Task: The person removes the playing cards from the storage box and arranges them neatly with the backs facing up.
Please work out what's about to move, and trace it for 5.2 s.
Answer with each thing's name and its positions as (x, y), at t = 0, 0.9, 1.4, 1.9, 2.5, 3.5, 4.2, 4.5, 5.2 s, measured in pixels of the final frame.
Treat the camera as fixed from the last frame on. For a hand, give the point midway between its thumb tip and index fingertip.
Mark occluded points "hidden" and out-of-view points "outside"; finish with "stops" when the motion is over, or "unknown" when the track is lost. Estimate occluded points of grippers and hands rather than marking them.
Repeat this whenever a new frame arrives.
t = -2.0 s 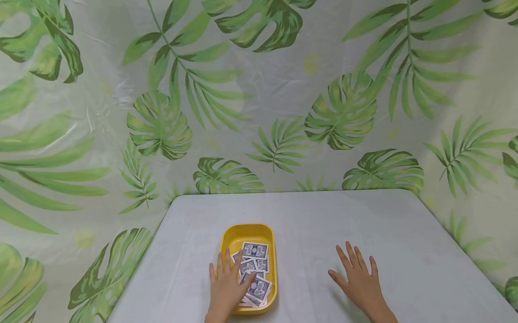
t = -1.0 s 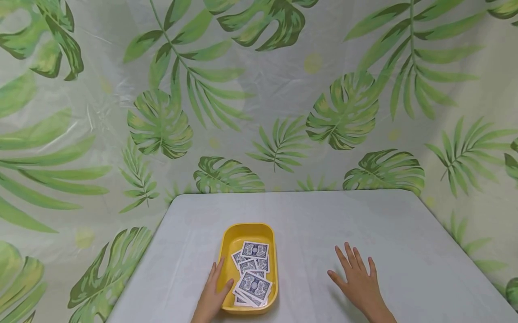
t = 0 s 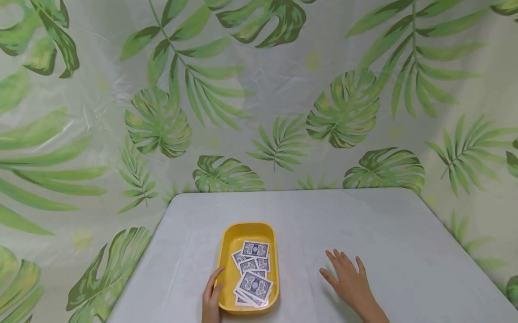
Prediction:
right hand: (325, 259) (286, 258) (268, 263) (257, 269) (249, 278) (250, 281) (253, 282) (253, 282) (247, 288)

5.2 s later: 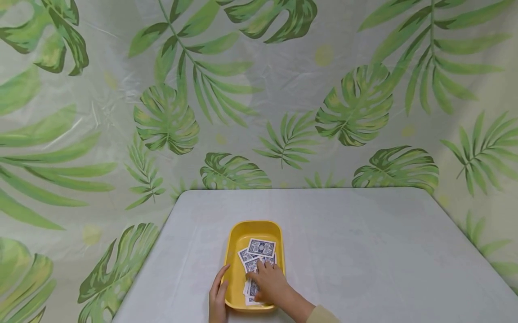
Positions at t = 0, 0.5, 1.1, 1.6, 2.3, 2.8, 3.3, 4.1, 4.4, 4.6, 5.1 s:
blue-backed playing card: (259, 286) (259, 288) (258, 284) (255, 276) (262, 249) (289, 235) (303, 247) (302, 254) stops
right hand: (253, 286) (257, 289) (259, 283) (254, 274) (263, 248) (289, 233) (302, 243) (300, 250) (299, 251) (299, 251) (298, 247)

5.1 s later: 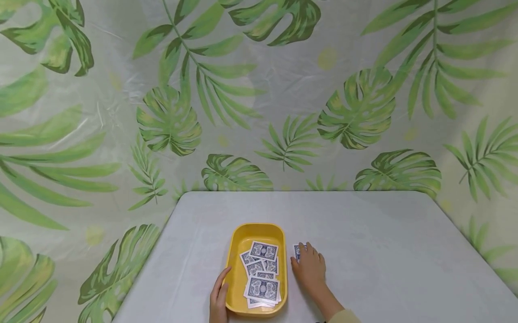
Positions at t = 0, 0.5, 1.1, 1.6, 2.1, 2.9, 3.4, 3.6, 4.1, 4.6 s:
blue-backed playing card: (263, 289) (263, 289) (263, 289) (263, 289) (263, 289) (260, 289) (260, 284) (259, 281) (255, 264) (280, 238)
right hand: (299, 250) (287, 240) (265, 254) (256, 272) (255, 287) (259, 286) (257, 282) (256, 279) (251, 257) (277, 231)

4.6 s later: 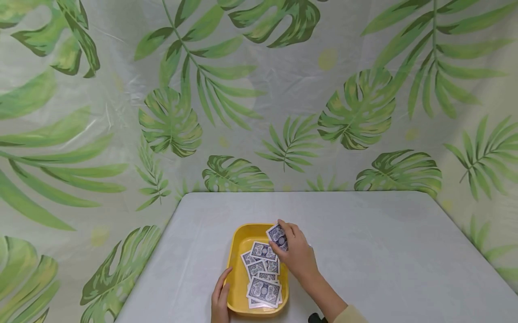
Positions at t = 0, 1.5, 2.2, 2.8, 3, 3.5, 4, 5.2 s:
blue-backed playing card: (280, 239) (326, 255) stops
right hand: (277, 231) (327, 248) (324, 237) (279, 241) (267, 253) (257, 282) (261, 289) (261, 289)

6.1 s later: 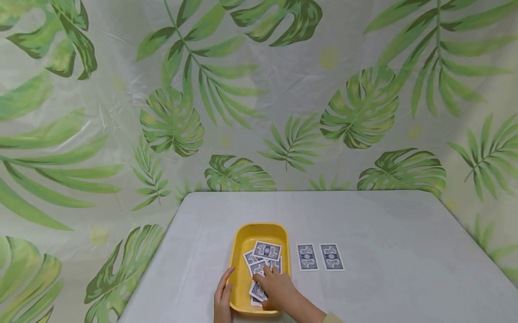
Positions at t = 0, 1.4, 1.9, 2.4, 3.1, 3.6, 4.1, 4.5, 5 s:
blue-backed playing card: (263, 289) (260, 273) (284, 245) (330, 242) (354, 253) stops
right hand: (261, 289) (259, 268) (284, 244) (330, 241) (353, 250) (354, 250) (352, 248) (336, 241) (306, 241)

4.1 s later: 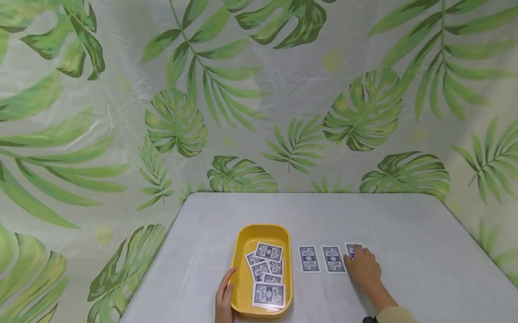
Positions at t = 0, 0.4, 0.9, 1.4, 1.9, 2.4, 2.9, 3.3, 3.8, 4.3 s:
blue-backed playing card: (269, 295) (269, 295) (269, 295) (269, 295) (269, 295) (267, 295) (266, 296) (265, 293) (261, 277) (291, 242)
right hand: (355, 251) (338, 243) (307, 243) (279, 260) (269, 285) (269, 293) (269, 294) (266, 290) (262, 275) (292, 240)

